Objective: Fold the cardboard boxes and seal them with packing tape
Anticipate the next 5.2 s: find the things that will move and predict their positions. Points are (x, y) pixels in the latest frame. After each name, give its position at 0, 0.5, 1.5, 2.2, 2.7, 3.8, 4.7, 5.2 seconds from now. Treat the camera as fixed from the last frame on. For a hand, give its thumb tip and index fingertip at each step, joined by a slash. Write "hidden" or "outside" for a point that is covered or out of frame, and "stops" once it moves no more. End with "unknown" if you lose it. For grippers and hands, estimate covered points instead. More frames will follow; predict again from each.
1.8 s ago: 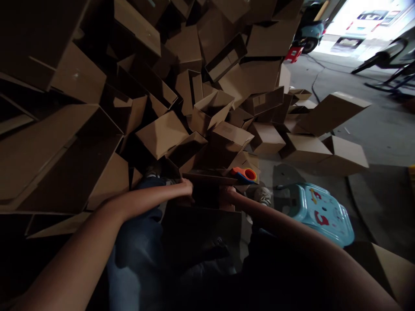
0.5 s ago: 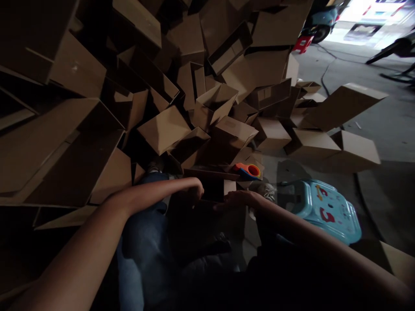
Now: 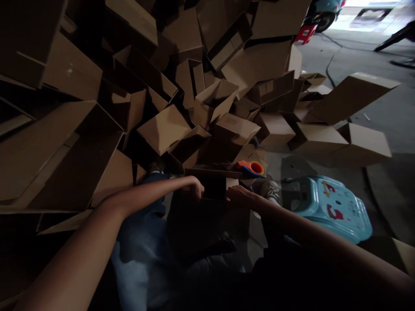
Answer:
left hand: (195, 205)/(195, 203) (197, 207)/(194, 202) (191, 199)/(205, 165) (192, 195)/(205, 161) (194, 193)/(204, 161) (195, 192)/(204, 165) (193, 192)/(202, 169) (193, 193)/(200, 169)
right hand: (228, 201)/(229, 202) (227, 202)/(226, 198) (224, 200)/(228, 197) (225, 195)/(225, 187) (222, 195)/(225, 192) (217, 203)/(218, 189) (223, 201)/(215, 190) (218, 207)/(213, 190)

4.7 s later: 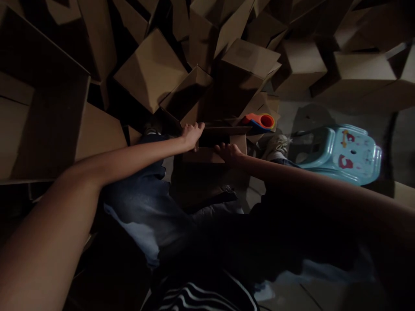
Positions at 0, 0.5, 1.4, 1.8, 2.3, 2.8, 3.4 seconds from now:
left hand: (193, 151)/(202, 125) (193, 152)/(200, 125) (192, 151)/(199, 125) (200, 163)/(201, 134) (195, 166)/(205, 140) (200, 159)/(200, 152) (201, 153)/(196, 144)
right hand: (226, 158)/(217, 148) (220, 164)/(215, 148) (225, 164)/(214, 147) (221, 164)/(213, 146) (223, 157)/(216, 149) (226, 148)/(230, 144) (222, 152)/(226, 149)

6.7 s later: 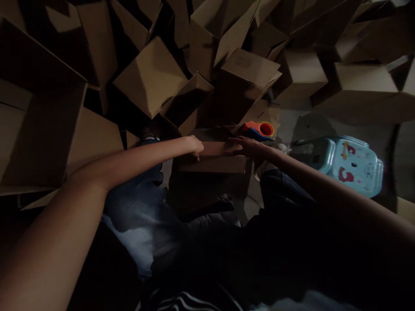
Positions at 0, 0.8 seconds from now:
right hand: (230, 153)/(226, 138) (225, 157)/(227, 156)

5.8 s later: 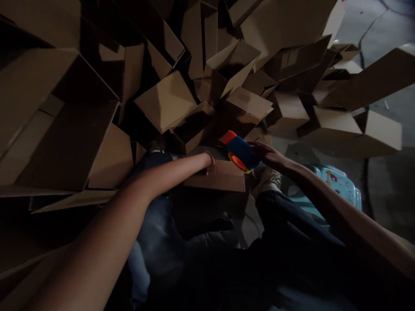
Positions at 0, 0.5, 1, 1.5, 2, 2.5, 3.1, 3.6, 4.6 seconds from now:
orange and blue tape dispenser: (240, 151) (230, 163) (225, 167) (224, 167) (223, 167) (219, 168) stops
right hand: (249, 152)/(245, 146) (236, 147)/(234, 155) (232, 155)/(229, 159) (231, 155)/(228, 160) (229, 154)/(226, 160) (227, 153)/(223, 159) stops

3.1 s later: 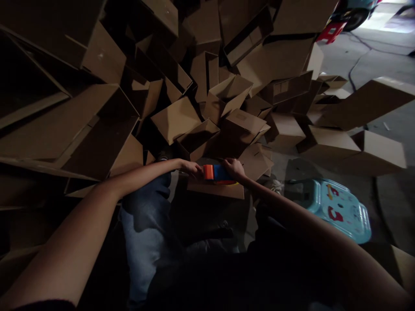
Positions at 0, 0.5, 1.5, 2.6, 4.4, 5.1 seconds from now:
orange and blue tape dispenser: (219, 174) (219, 173) (219, 173) (219, 174) (217, 174) (243, 169)
left hand: (197, 179)/(202, 178) (197, 179)/(201, 178) (200, 177)/(200, 178) (199, 176)/(202, 176) (199, 174)/(197, 174) (184, 166)/(180, 166)
right hand: (225, 161)/(222, 167) (225, 161)/(222, 166) (224, 160)/(222, 166) (224, 161)/(222, 166) (214, 165)/(225, 175) (235, 158)/(240, 166)

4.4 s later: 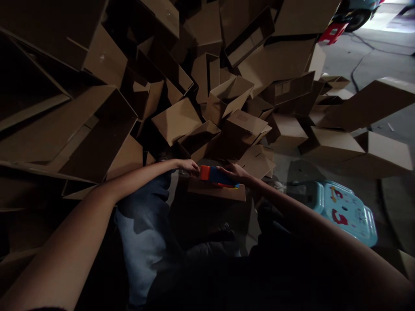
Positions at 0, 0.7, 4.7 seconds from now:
orange and blue tape dispenser: (219, 176) (245, 171) (263, 176)
left hand: (200, 176)/(198, 175) (185, 168)/(181, 167) (196, 179)/(192, 170)
right hand: (215, 167)/(227, 177) (236, 160)/(241, 168) (258, 160)/(262, 164)

